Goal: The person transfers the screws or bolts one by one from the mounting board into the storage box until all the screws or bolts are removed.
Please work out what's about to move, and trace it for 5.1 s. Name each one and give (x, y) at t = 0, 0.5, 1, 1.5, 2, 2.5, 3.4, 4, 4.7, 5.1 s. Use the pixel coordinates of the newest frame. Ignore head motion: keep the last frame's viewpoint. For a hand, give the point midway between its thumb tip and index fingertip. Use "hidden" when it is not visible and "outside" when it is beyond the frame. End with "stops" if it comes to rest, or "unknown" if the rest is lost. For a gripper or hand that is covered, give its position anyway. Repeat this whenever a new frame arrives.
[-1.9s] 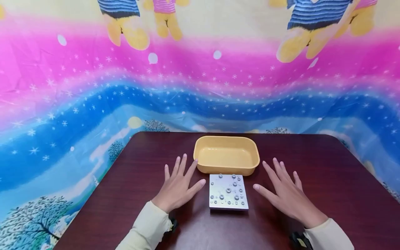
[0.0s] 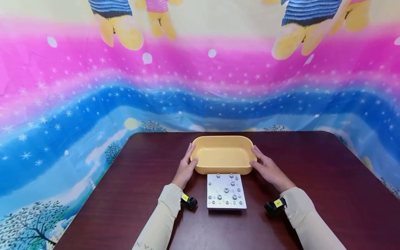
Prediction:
right hand: (253, 154) (255, 156) (255, 159) (253, 159) (251, 158) (240, 180) (240, 182) (241, 181) (241, 181) (240, 178)

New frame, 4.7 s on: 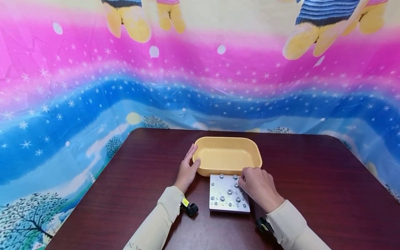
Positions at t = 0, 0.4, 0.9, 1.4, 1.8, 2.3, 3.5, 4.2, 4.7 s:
small silver bolt: (241, 178) (240, 177) (240, 168) (235, 160) (233, 161) (231, 161) (247, 158) stops
right hand: (246, 182) (246, 178) (245, 166) (239, 159) (236, 159) (233, 161) (238, 158) (246, 180) (246, 193)

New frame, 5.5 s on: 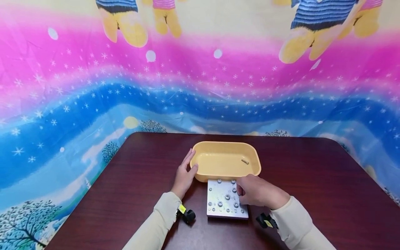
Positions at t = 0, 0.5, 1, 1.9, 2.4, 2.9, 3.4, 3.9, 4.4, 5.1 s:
small silver bolt: (241, 196) (241, 195) (240, 195) (239, 193) (235, 189) (236, 181) (238, 166) (237, 161) (237, 160) (233, 165)
right hand: (242, 198) (242, 198) (241, 198) (241, 196) (238, 190) (240, 181) (242, 167) (241, 161) (240, 160) (236, 166)

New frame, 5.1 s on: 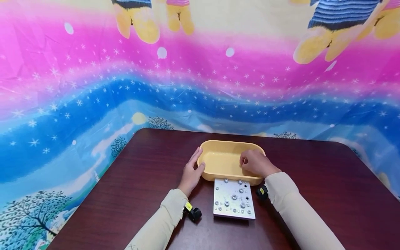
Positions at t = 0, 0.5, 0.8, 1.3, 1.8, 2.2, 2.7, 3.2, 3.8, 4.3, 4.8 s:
right hand: (244, 167) (244, 166) (246, 163) (252, 177) (254, 207) (252, 213) (253, 213) (254, 212) (252, 213) (252, 210) (251, 207)

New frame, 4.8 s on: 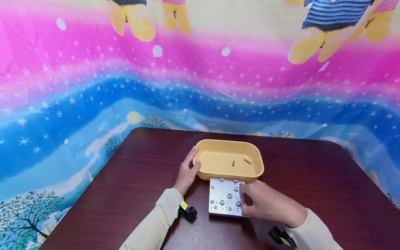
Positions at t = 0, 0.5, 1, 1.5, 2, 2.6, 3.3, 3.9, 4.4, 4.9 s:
small silver bolt: (243, 206) (243, 202) (243, 185) (240, 167) (239, 163) stops
right hand: (247, 205) (248, 198) (248, 183) (246, 166) (243, 160) (241, 162) (240, 163) (241, 165) (240, 164) (240, 159)

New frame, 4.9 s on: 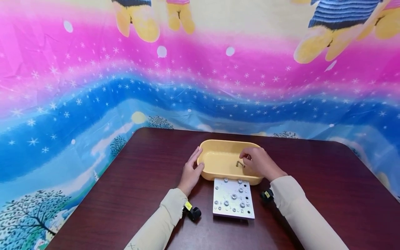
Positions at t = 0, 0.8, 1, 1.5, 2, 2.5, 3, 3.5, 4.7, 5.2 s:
right hand: (244, 160) (239, 174) (237, 179) (235, 195) (236, 200) (237, 200) (237, 200) (238, 201) (235, 198) (237, 196)

